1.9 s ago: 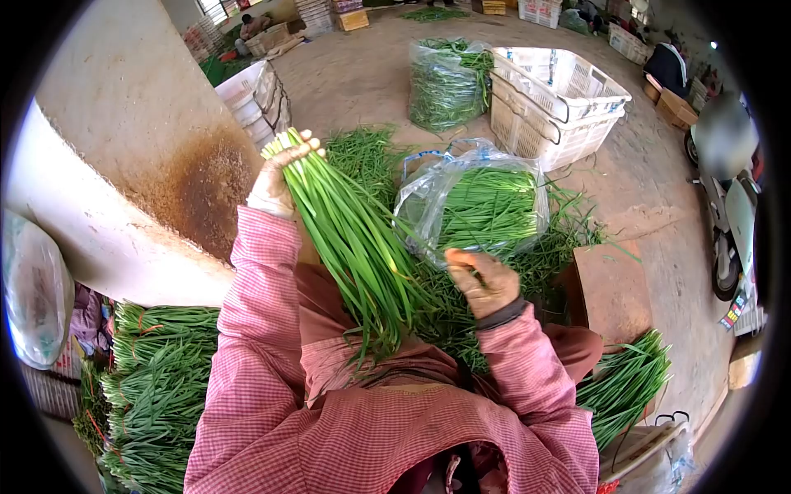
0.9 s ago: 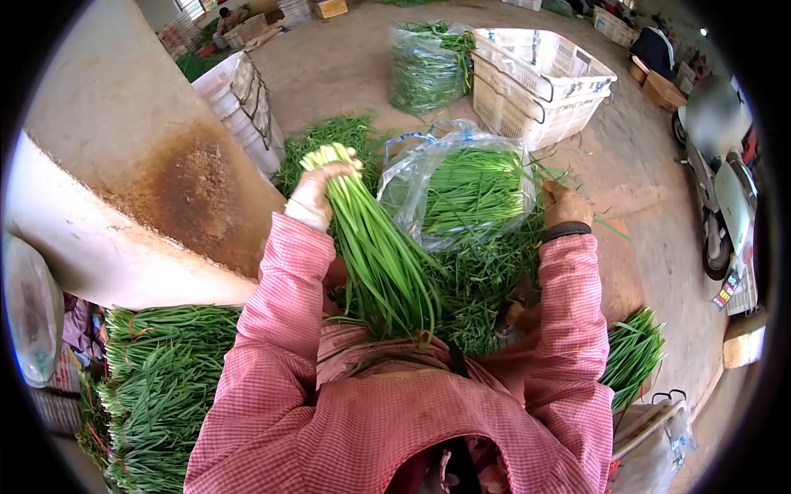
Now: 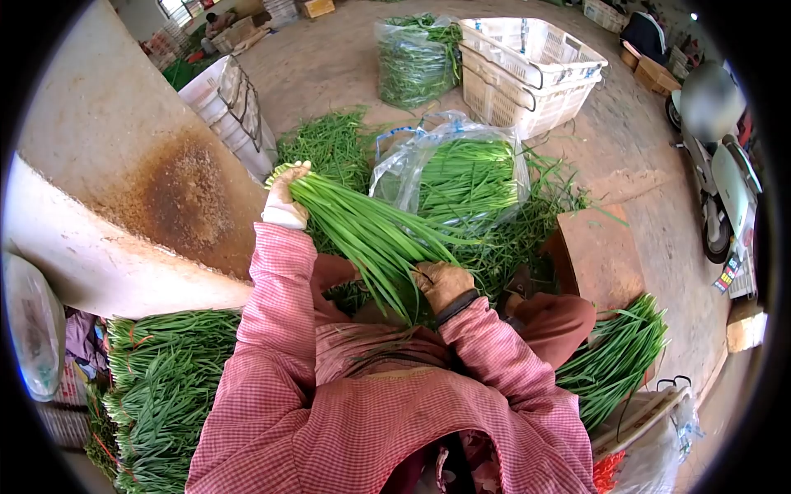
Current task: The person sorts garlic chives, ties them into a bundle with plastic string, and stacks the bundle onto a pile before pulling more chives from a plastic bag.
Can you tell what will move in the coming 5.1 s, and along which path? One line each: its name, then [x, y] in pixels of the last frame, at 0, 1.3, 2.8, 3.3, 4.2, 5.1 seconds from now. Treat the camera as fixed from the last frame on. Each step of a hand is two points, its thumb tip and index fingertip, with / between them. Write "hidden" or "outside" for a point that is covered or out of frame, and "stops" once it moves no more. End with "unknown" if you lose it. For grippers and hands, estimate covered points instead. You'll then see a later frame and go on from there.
bunch of garlic chives: [365, 232] [344, 226] [353, 234] [373, 239] [377, 242] [368, 243]
left hand: [302, 167]/[298, 161] [255, 189]/[249, 182] [255, 213]/[259, 210] [271, 212]/[275, 207] [271, 215]/[274, 211] [253, 218]/[254, 215]
right hand: [413, 279]/[417, 267] [479, 266]/[486, 245] [503, 251]/[503, 236] [391, 277]/[399, 266] [456, 281]/[458, 275] [507, 239]/[507, 229]

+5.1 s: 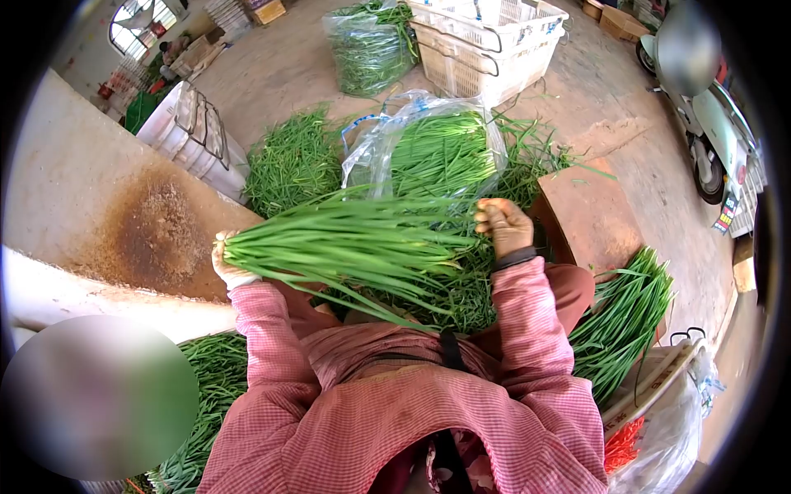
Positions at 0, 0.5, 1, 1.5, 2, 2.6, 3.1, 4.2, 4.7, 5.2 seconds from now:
bunch of garlic chives: [340, 245] [307, 198] [315, 200] [305, 252] [331, 261] [355, 254] [377, 247] [402, 244] [409, 241] [412, 244]
left hand: [222, 242]/[222, 239] [208, 214]/[212, 208] [176, 208]/[175, 204] [390, 326]/[391, 325] [408, 339]/[401, 338] [434, 348]/[442, 332] [440, 345]/[443, 339] [463, 342]/[464, 342] stops
right hand: [481, 216]/[479, 205] [419, 277]/[421, 254] [407, 283]/[404, 291] [457, 277]/[459, 255] [414, 253]/[401, 242] [292, 193]/[271, 191] [328, 133]/[315, 100] [288, 147]/[299, 147] [279, 108]/[286, 109] [262, 161]/[243, 133]

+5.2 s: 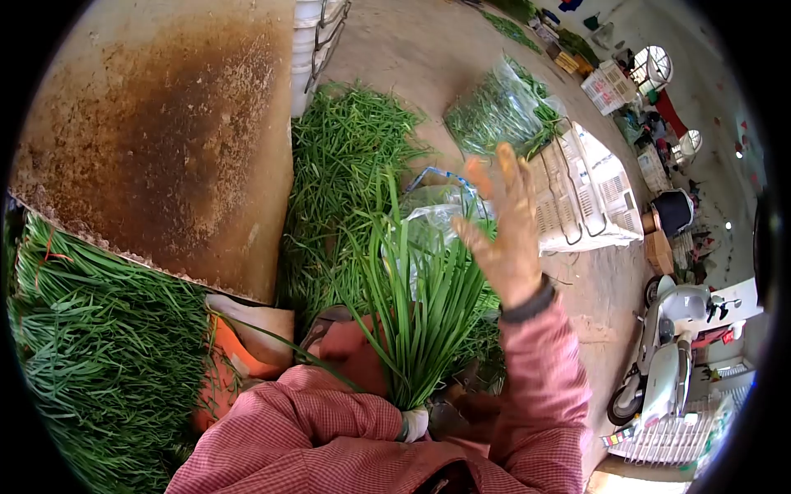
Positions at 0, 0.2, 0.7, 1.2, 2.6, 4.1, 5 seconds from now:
bunch of garlic chives: [418, 327] [410, 341] [403, 331] [410, 339] [383, 320] [431, 323] [426, 340]
right hand: [453, 224]/[471, 174] [409, 324]/[418, 307] [427, 302]/[417, 275] [396, 308]/[400, 274] [446, 311]/[470, 271] [431, 193]/[438, 183] [375, 194]/[378, 180]

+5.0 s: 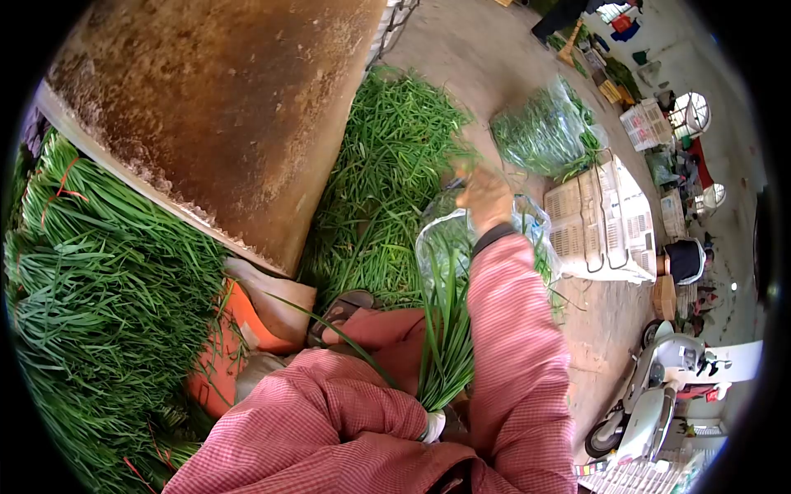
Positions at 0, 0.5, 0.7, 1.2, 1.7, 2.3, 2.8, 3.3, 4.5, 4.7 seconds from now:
bunch of garlic chives: [445, 340] [456, 305] [451, 344] [544, 349] [507, 338] [468, 299] [501, 369] [527, 399] [473, 385] [474, 392]
left hand: [423, 444]/[423, 438] [393, 432]/[394, 425] [444, 447]/[450, 441] [706, 150]/[700, 80] [585, 201]/[584, 174] [435, 145]/[438, 119] [537, 268]/[558, 236] [552, 365]/[568, 332] [423, 444]/[447, 415] [423, 446]/[445, 422]
right hand: [441, 189]/[445, 175] [303, 262]/[309, 261] [537, 193]/[584, 145] [534, 434]/[515, 432] [536, 417]/[548, 412] [549, 455]/[535, 453] [532, 437]/[532, 423] [488, 430]/[593, 365] [538, 397]/[552, 389] [572, 393]/[577, 388]

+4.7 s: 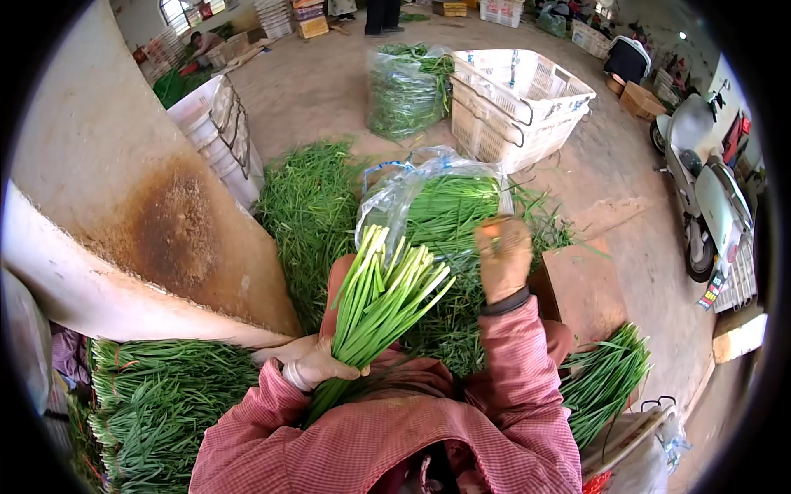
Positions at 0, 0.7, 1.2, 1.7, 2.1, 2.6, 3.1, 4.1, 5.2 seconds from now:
bunch of garlic chives: [374, 309] [394, 342] [393, 322] [384, 321] [393, 322] [485, 289] [641, 376] [619, 362] [599, 379]
bunch of garlic chives: [606, 377] [606, 377] [606, 377] [606, 377] [606, 377] [606, 377] [606, 377] [610, 349] hidden
left hand: [363, 376]/[376, 348] [380, 383]/[385, 358] [361, 388]/[392, 363] [364, 386]/[393, 349] [369, 385]/[398, 353] [470, 344]/[473, 326] [656, 435]/[686, 403] [616, 381]/[612, 340] [611, 331]/[603, 326]
right hand: [462, 244]/[469, 236] [407, 312]/[392, 267] [451, 314]/[443, 313] [430, 318]/[425, 324] [475, 294]/[481, 294] [463, 316]/[489, 287] [645, 360]/[649, 357] [636, 356]/[630, 363] [601, 417]/[604, 411]

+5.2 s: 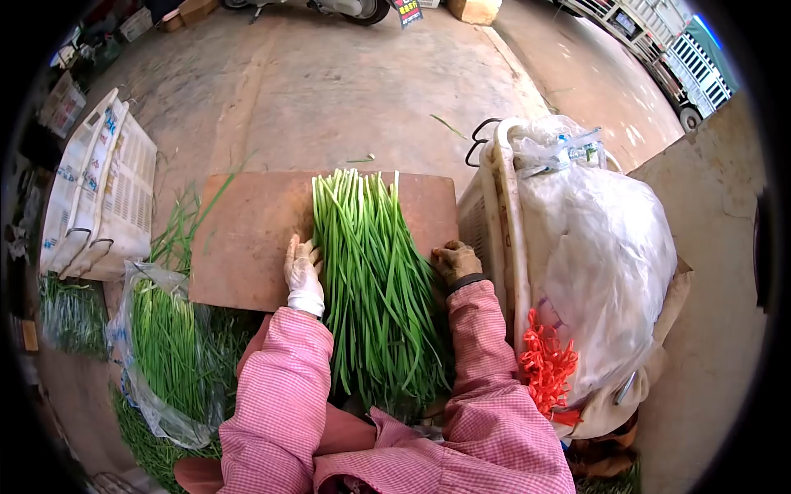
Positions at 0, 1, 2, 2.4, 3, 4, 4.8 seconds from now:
bunch of garlic chives: [373, 272] [373, 272] [373, 272] [373, 272] [367, 258] [354, 243] [376, 277]
red plastic string: hidden [311, 263] [304, 225] [293, 230] [313, 225] stops
left hand: [302, 239]/[299, 235] [312, 269]/[302, 259] [309, 232]/[308, 225] [300, 233]/[298, 228] [345, 219]/[316, 234] [355, 258]/[309, 241] [372, 253]/[307, 237]
right hand: [442, 261]/[435, 252] [444, 265]/[442, 249] [429, 278]/[431, 275] [436, 284]/[441, 268] [410, 222]/[409, 226] [354, 227]/[381, 209] [450, 268]/[449, 261]

